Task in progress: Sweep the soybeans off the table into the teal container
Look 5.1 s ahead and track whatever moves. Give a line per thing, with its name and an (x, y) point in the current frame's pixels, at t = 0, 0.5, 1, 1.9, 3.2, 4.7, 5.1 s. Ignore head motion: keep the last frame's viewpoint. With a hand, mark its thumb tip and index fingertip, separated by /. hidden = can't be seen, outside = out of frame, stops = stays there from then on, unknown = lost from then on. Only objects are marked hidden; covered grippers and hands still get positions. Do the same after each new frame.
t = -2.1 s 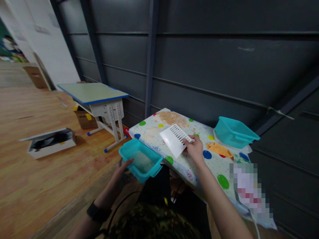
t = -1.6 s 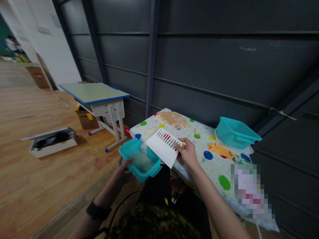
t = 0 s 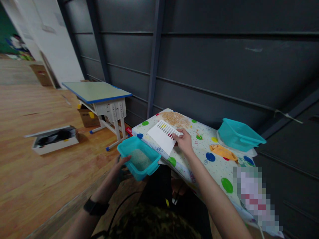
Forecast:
white slotted plastic scraper: (164, 137) (161, 137) (161, 139) (168, 120) (156, 138) (153, 135) (155, 133)
right hand: (172, 134)/(175, 133) (170, 135)/(173, 133) (170, 136)/(173, 134) (177, 126)/(175, 122) (170, 138)/(165, 139) (166, 133)/(164, 136) (169, 131)/(167, 133)

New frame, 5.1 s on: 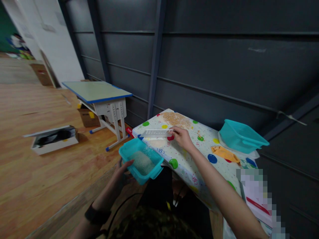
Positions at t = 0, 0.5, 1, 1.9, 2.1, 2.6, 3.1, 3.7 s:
white slotted plastic scraper: (156, 134) (157, 135) (156, 140) (157, 144) (161, 133) (167, 140) (162, 145) (165, 146)
teal container with rice: (141, 160) (143, 161) (144, 163) (148, 164) (148, 165) (150, 165) (150, 166) (151, 167)
left hand: (134, 159)/(126, 155) (136, 160)/(128, 156) (138, 162)/(128, 157) (140, 163)/(130, 158) (141, 164)/(130, 159) (143, 165)/(133, 160) stops
right hand: (170, 132)/(168, 134) (170, 134)/(169, 137) (171, 136)/(169, 138) (172, 140)/(170, 142) (176, 134)/(174, 134) (182, 143)/(178, 143) (179, 146)/(175, 146) (183, 150)/(178, 147)

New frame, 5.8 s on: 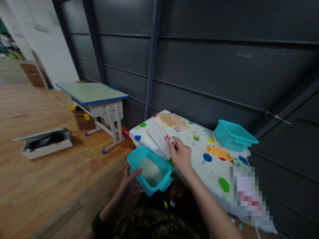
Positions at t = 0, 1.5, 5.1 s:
white slotted plastic scraper: (161, 141) (187, 156) hidden
teal container with rice: (150, 170) (126, 172) (233, 133)
left hand: (142, 167)/(132, 164) (114, 172)/(116, 166) (220, 124)/(219, 130)
right hand: (169, 142)/(167, 138) (200, 153)/(199, 156) unknown

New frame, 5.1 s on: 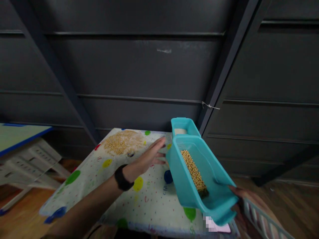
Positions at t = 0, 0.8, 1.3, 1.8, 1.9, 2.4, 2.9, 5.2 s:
white slotted plastic scraper: hidden outside (167, 216) (173, 194) (174, 190) (167, 169) (158, 140) (153, 143)
teal container with beans: hidden (122, 201) (119, 187) (120, 188) (120, 190) (124, 189) (130, 191) (129, 185)
left hand: (165, 139)/(169, 141) (103, 188)/(112, 179) (100, 181)/(104, 174) (98, 181)/(101, 175) (96, 181)/(97, 175) (95, 184)/(108, 178) (99, 182)/(110, 174) unknown

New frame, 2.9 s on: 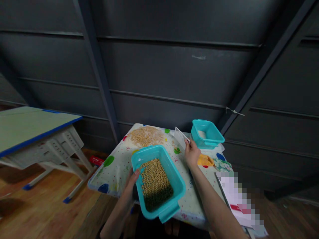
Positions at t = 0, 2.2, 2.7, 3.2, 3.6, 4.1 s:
white slotted plastic scraper: (181, 138) (175, 140) (172, 141) (169, 141) (169, 140) (166, 142)
teal container with beans: (158, 181) (154, 176) (154, 176) (153, 177) (147, 178) (125, 186)
right hand: (188, 139)/(185, 139) (179, 145)/(178, 148) (177, 146)/(176, 147) (176, 147)/(174, 148) (175, 147)/(174, 145) (175, 148)/(173, 145)

